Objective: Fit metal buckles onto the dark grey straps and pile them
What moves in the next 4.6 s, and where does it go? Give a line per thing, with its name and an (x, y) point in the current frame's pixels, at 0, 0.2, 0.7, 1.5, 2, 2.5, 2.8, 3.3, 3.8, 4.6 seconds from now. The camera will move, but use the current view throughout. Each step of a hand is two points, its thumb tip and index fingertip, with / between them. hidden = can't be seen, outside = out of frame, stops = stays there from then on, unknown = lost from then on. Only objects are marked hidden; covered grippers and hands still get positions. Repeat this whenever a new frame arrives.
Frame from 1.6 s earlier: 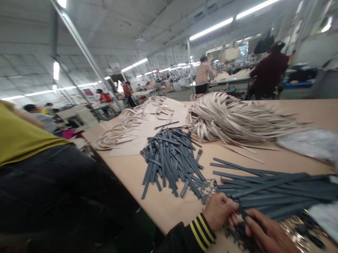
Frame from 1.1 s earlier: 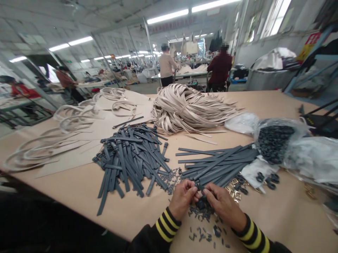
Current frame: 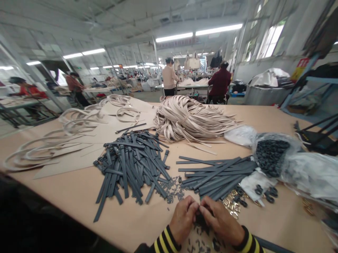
dark grey strap: (200, 209) (201, 215) (218, 187) (237, 176) (236, 176) (220, 186) (206, 203) (208, 204) (211, 197) (203, 200)
gold metal buckle: hidden hidden hidden hidden (235, 194) (209, 203) (198, 196) (199, 198) (201, 198) (207, 203)
left hand: (198, 203)/(197, 213) (194, 204)/(193, 214) (176, 181)/(178, 182) (216, 207)/(215, 211) (238, 207)/(243, 207) (213, 197)/(209, 202) (201, 194)/(197, 200) (199, 191)/(196, 200) (203, 194)/(200, 204) (207, 197)/(209, 212)
right hand: (203, 208)/(203, 214) (207, 215)/(207, 221) (223, 190)/(224, 196) (238, 181)/(238, 182) (238, 180)/(237, 181) (224, 190)/(223, 193) (210, 203)/(208, 207) (212, 207)/(208, 210) (215, 200)/(214, 203) (210, 205)/(211, 204)

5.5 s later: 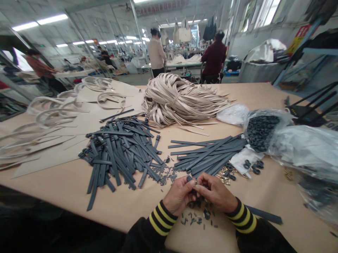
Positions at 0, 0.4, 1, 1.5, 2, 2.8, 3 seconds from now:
dark grey strap: (192, 180) (192, 181) (190, 182) (191, 182) (186, 182) (193, 183) (191, 189)
left hand: (195, 181)/(197, 185) (194, 184)/(194, 184) (191, 178)/(190, 183) (196, 183)/(193, 183) (194, 183)/(190, 183) (191, 184)/(195, 180) (189, 187)/(194, 186)

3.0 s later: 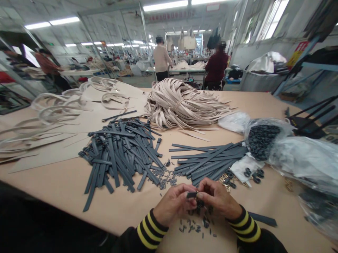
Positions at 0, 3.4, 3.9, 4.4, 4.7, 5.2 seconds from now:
dark grey strap: (193, 195) hidden hidden hidden (183, 198) (185, 201)

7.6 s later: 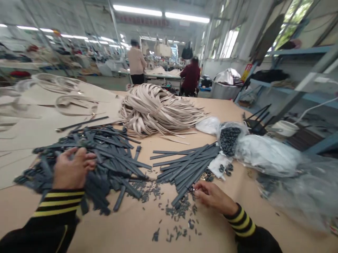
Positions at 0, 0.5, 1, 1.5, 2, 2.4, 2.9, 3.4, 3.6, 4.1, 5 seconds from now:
dark grey strap: hidden (190, 175) (188, 172) (180, 195) (181, 194) (210, 182) (218, 191) (215, 194) (219, 205) (181, 200) (185, 192)
right hand: (196, 191)/(196, 192) (196, 176)/(192, 173) (192, 172)/(190, 174) (188, 196)/(187, 199) (186, 200)/(187, 205) (215, 170)/(216, 167) (222, 187)/(220, 186) (192, 202)/(187, 197) (187, 198)/(185, 205) (185, 202)/(184, 206) (189, 196)/(190, 196)

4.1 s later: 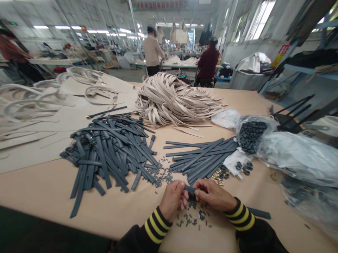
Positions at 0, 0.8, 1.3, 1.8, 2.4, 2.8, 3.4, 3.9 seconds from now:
dark grey strap: (193, 190) (197, 183) (234, 162) (228, 167) (206, 179) (205, 181) (206, 184) (221, 166)
left hand: (187, 181)/(186, 189) (176, 179)/(182, 174) (221, 177)/(221, 179) (221, 178)/(225, 174) (203, 174)/(200, 177) (202, 180)/(201, 177) (202, 178)/(199, 189) (206, 185)/(208, 188)
right hand: (197, 193)/(195, 196) (201, 188)/(202, 188) (237, 165)/(237, 172) (229, 169)/(229, 175) (209, 181)/(213, 189) (207, 182)/(208, 192) (209, 187)/(213, 195) (226, 172)/(223, 172)

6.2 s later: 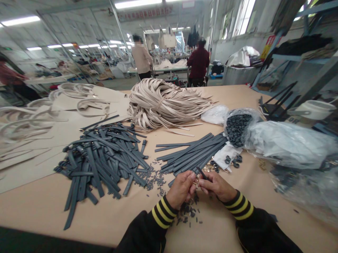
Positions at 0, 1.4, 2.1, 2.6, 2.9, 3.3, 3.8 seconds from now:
dark grey strap: (203, 175) (194, 180) (190, 183) (189, 185) (189, 184) (187, 185) (190, 187)
gold metal buckle: (196, 182) (187, 176) (195, 184) (190, 185) (192, 186) stops
left hand: (196, 173)/(196, 184) (187, 173)/(187, 173) (197, 182)/(190, 181) (191, 183)/(193, 185) (189, 180)/(191, 183) (193, 183)/(190, 185) (191, 190)/(193, 189)
right hand: (199, 181)/(201, 187) (197, 183)/(197, 184) (194, 186)/(194, 182) (194, 188)/(193, 189) (194, 187)/(196, 189) (194, 187)/(197, 183) (192, 188)/(198, 186)

